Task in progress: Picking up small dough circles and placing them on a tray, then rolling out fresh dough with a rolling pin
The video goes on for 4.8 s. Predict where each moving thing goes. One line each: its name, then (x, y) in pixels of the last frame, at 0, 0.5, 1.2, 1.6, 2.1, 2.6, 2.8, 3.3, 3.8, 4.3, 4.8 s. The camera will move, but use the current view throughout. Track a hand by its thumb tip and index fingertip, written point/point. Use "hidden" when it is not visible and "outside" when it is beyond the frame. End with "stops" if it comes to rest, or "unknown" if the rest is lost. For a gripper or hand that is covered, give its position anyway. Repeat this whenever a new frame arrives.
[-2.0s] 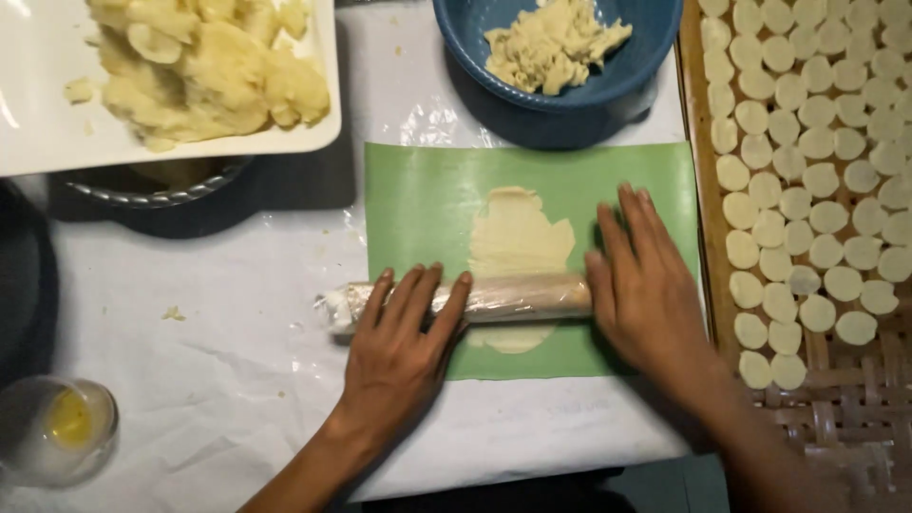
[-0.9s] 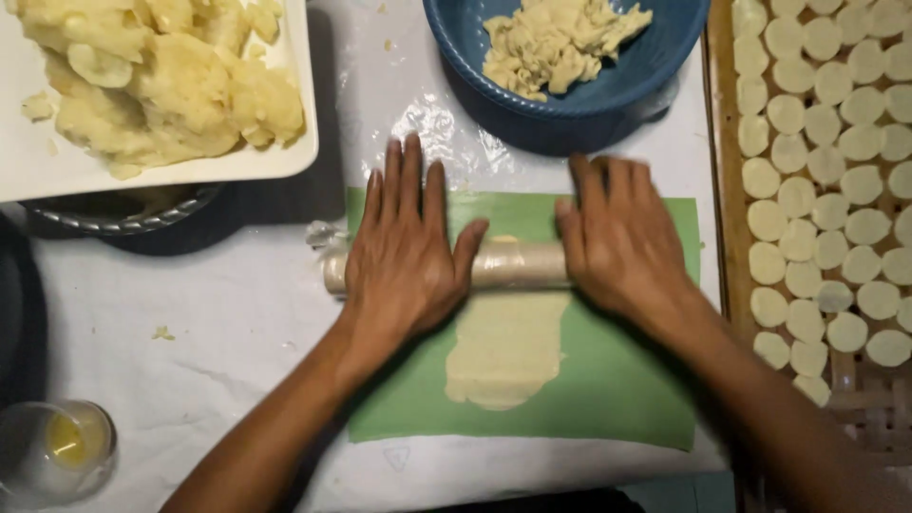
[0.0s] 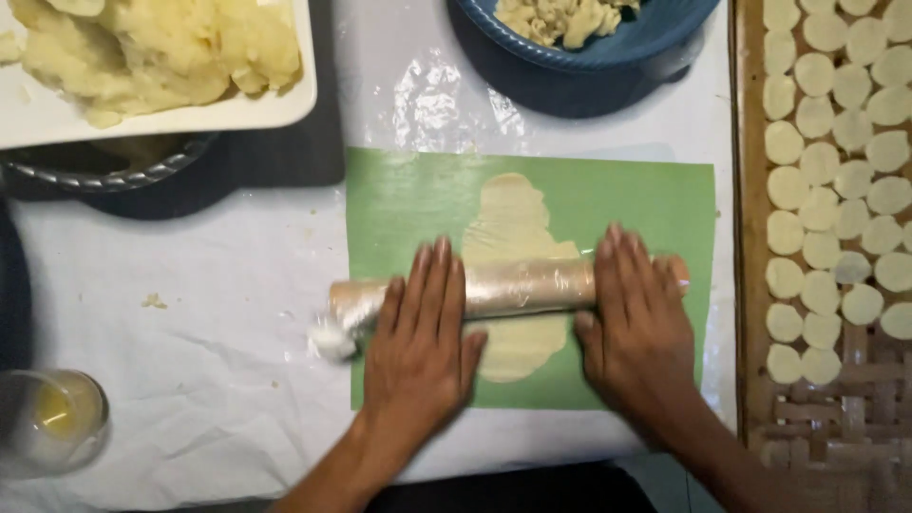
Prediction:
plastic-wrapped rolling pin: (506, 288) (482, 281) (455, 229) (452, 233) (451, 228) (446, 230) (434, 224) (430, 221) (432, 228) (453, 226) (517, 192)
flattened dough sheet: (519, 278) (536, 327) stops
small piece of dough: hidden hidden hidden outside outside outside outside (568, 229) (561, 228) (601, 222) (601, 222)
left hand: (482, 327)/(454, 261) (472, 310)/(442, 247) (444, 264)/(412, 207) (445, 265)/(409, 207) (437, 262)/(404, 202) (435, 263)/(397, 206) (433, 254)/(389, 204) (432, 254)/(388, 209) (432, 258)/(390, 215) (438, 263)/(399, 210) (493, 152)/(456, 163)
right hand: (579, 311)/(607, 244) (671, 184)/(679, 129) outside outside outside outside outside (572, 253)/(562, 237) (587, 242)/(560, 220) (661, 254)/(639, 217) (656, 150)/(664, 157)

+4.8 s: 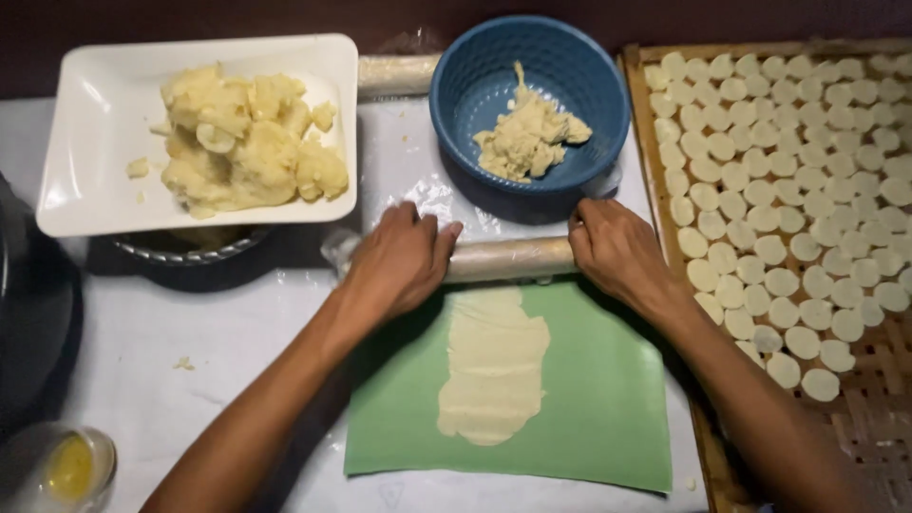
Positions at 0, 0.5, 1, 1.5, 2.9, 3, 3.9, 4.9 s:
plastic-wrapped rolling pin: (477, 261) (471, 291) (479, 320) (497, 258) (499, 307) (505, 334) (511, 378) (445, 323)
green plastic mat: (509, 365) (509, 365) (509, 365) (509, 365) (509, 365) (509, 365) (509, 365) (504, 328)
flattened dough sheet: (493, 359) (493, 352) (497, 359) (500, 353) (508, 341) (511, 337) (508, 325) (491, 332)
left hand: (455, 230)/(430, 241) (471, 288)/(454, 245) (455, 326)/(466, 291) (466, 224)/(445, 208) (477, 317)/(450, 260) (467, 379)/(452, 318) (460, 369)/(437, 312) (407, 365)/(374, 330)
right hand: (576, 226)/(583, 231) (568, 276)/(566, 232) (582, 305)/(579, 276) (583, 237)/(594, 206) (563, 320)/(589, 262) (577, 378)/(588, 321) (550, 369)/(577, 307) (634, 282)/(652, 253)

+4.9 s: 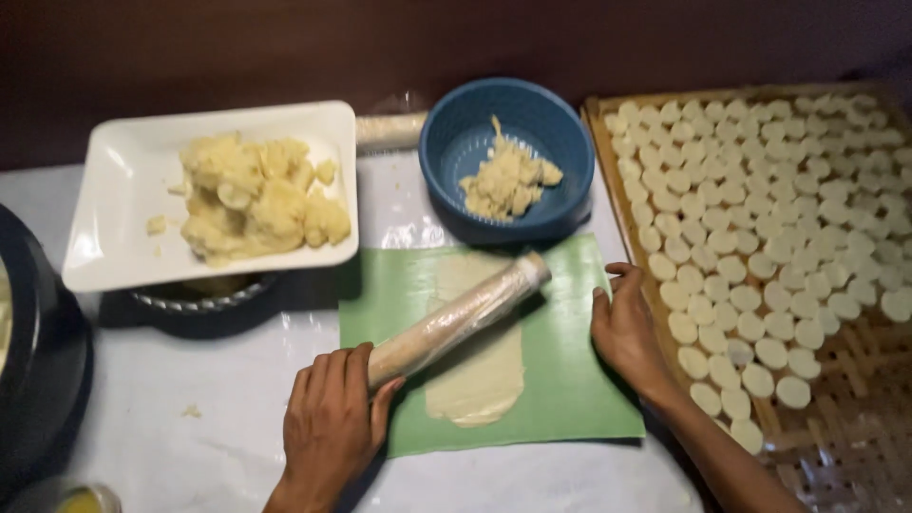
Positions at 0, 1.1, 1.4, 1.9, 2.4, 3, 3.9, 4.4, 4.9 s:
plastic-wrapped rolling pin: (432, 338) (416, 308) (416, 307) (417, 302) (382, 302) (377, 299) (386, 306) (456, 298) (461, 275)
green plastic mat: (487, 345) (483, 346) (483, 346) (483, 346) (483, 346) (483, 346) (484, 350) (448, 378) (448, 378)
flattened dough sheet: (476, 349) (471, 346) (471, 346) (471, 346) (471, 346) (471, 346) (471, 346) (471, 346) (437, 368)
small piece of dough: hidden (542, 157) (524, 170) (535, 176) (518, 257) (511, 249) (518, 258) stops
left hand: (398, 380)/(366, 348) (397, 336)/(358, 316) (395, 334)/(358, 314) (390, 332)/(355, 312) (347, 343)/(311, 340) (341, 342)/(305, 342) (341, 350)/(311, 337) (407, 324)/(380, 298) (428, 247)/(405, 222)
right hand: (601, 294)/(614, 268) (532, 176)/(541, 158) (530, 162)/(532, 178) (549, 186)/(536, 149) (539, 272)/(529, 257) (543, 278)/(518, 259) (598, 262)/(591, 241) (608, 251)/(595, 238) (548, 250)/(555, 245)

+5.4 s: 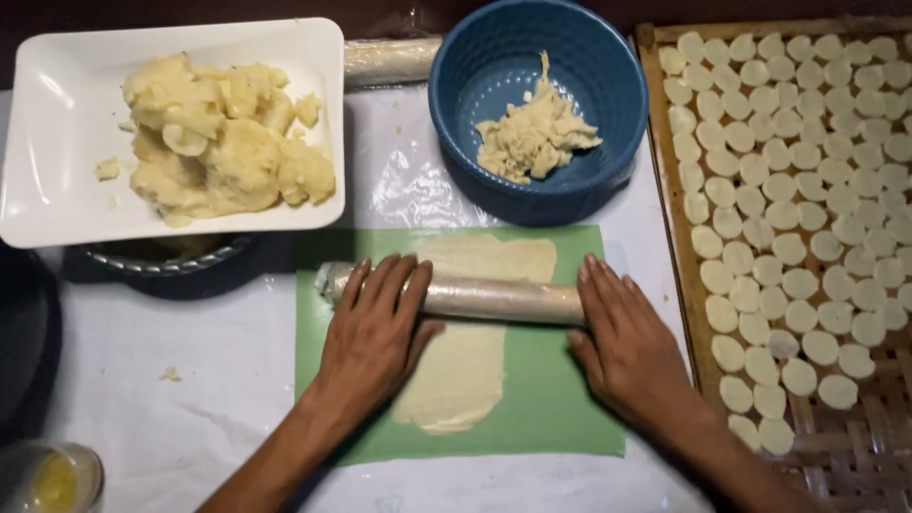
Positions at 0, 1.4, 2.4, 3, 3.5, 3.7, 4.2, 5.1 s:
plastic-wrapped rolling pin: (473, 298) (492, 258) (479, 263) (487, 338) (476, 331) (470, 292) (462, 284) (449, 263)
flattened dough sheet: (459, 336) (465, 322) (452, 338) (470, 311) (457, 374) stops
blue plastic bowl with dough scraps: (537, 97) (537, 97) (537, 97) (537, 97) (537, 97) (537, 97) (527, 113) (518, 131)
small piece of dough: hidden hidden hidden hidden hidden hidden (561, 146) (586, 63)
left hand: (442, 322)/(423, 263) (457, 271)/(452, 225) (471, 186)/(434, 155) (455, 351)/(438, 293) (434, 355)/(423, 302) (432, 321)/(411, 278) (428, 313)/(407, 268) (428, 293)/(399, 250)
right hand: (568, 333)/(583, 272) (579, 269)/(590, 217) (587, 239)/(609, 187) (567, 378)/(593, 317) (630, 237)/(630, 199) (595, 162)/(595, 154) (574, 147)/(567, 135) (592, 75)/(596, 29)

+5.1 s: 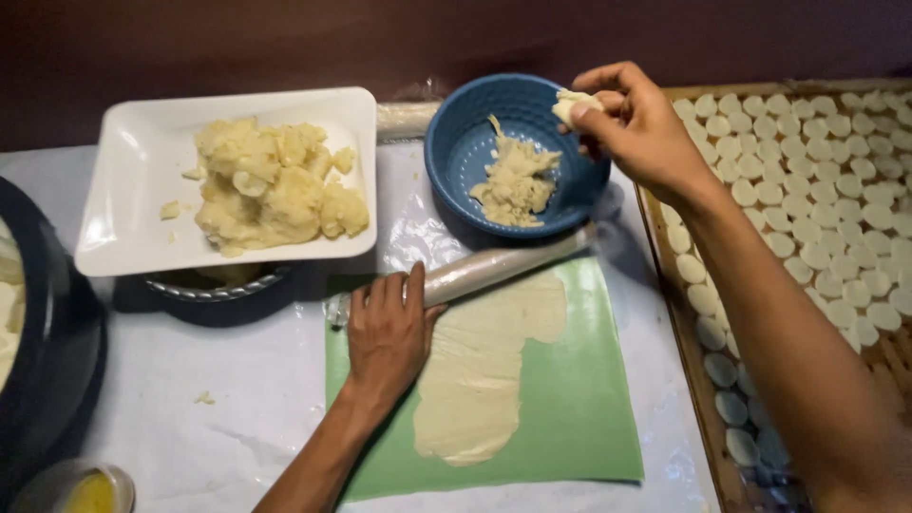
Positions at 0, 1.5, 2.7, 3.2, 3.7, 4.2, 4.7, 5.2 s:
plastic-wrapped rolling pin: (463, 276) (488, 301) (520, 366) (522, 330) (523, 375) (526, 378) (523, 433) (523, 390)
flattened dough sheet: (476, 365) (476, 365) (502, 333) (500, 355) (508, 338) (519, 333) (502, 343) (518, 337)
small piece of dough: (574, 107) (527, 349) hidden (554, 371) hidden hidden hidden hidden
left hand: (445, 304)/(419, 265) (457, 331)/(432, 288) (493, 387)/(479, 334) (491, 277)/(440, 230) (489, 373)/(463, 321) (494, 314)/(449, 259) (488, 423)/(470, 363) (505, 337)/(461, 274)
right hand: (580, 116)/(581, 81) (539, 393)/(529, 338) (598, 391)/(603, 336) (574, 298)/(610, 230) (597, 372)/(606, 314) (597, 319)/(619, 264) (590, 440)/(621, 381) (590, 353)/(616, 290)

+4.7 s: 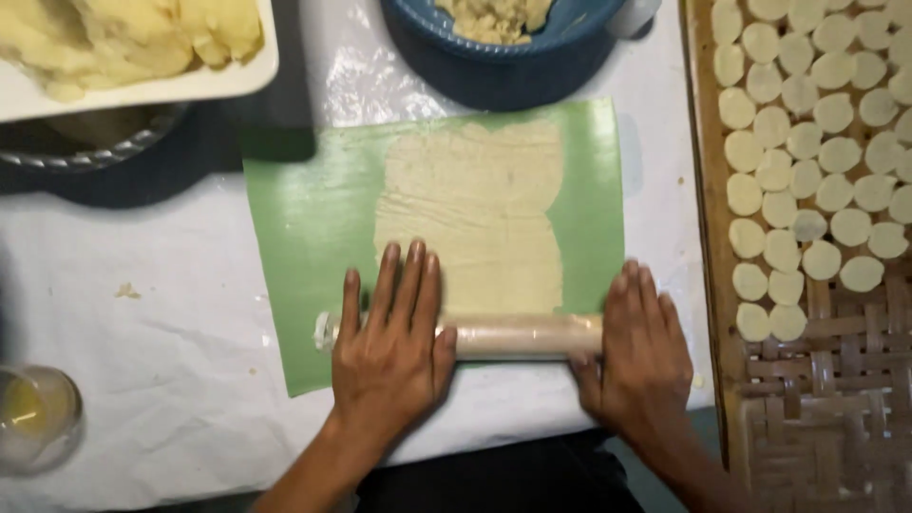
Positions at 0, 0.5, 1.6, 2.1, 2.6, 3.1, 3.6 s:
plastic-wrapped rolling pin: (492, 336) (496, 288) (489, 360) (481, 347) (483, 343) (487, 307) (335, 201)
green plastic mat: (439, 242) (439, 242) (439, 242) (439, 242) (439, 242) (494, 236) (503, 226)
flattened dough sheet: (472, 231) (492, 224) (470, 262) (466, 231) (452, 250) (505, 226) (521, 233)
left hand: (450, 326)/(429, 256) (476, 223)/(418, 135) (467, 394)/(433, 328) (428, 335)/(397, 262) (421, 352)/(398, 284) (390, 340)/(357, 302) (273, 269)/(223, 241)
right hand: (573, 343)/(620, 278) (586, 245)/(634, 159) (622, 351)/(634, 269) (554, 302)/(582, 215) (592, 160)/(639, 101) (678, 167)/(682, 158) (706, 151)/(737, 117)

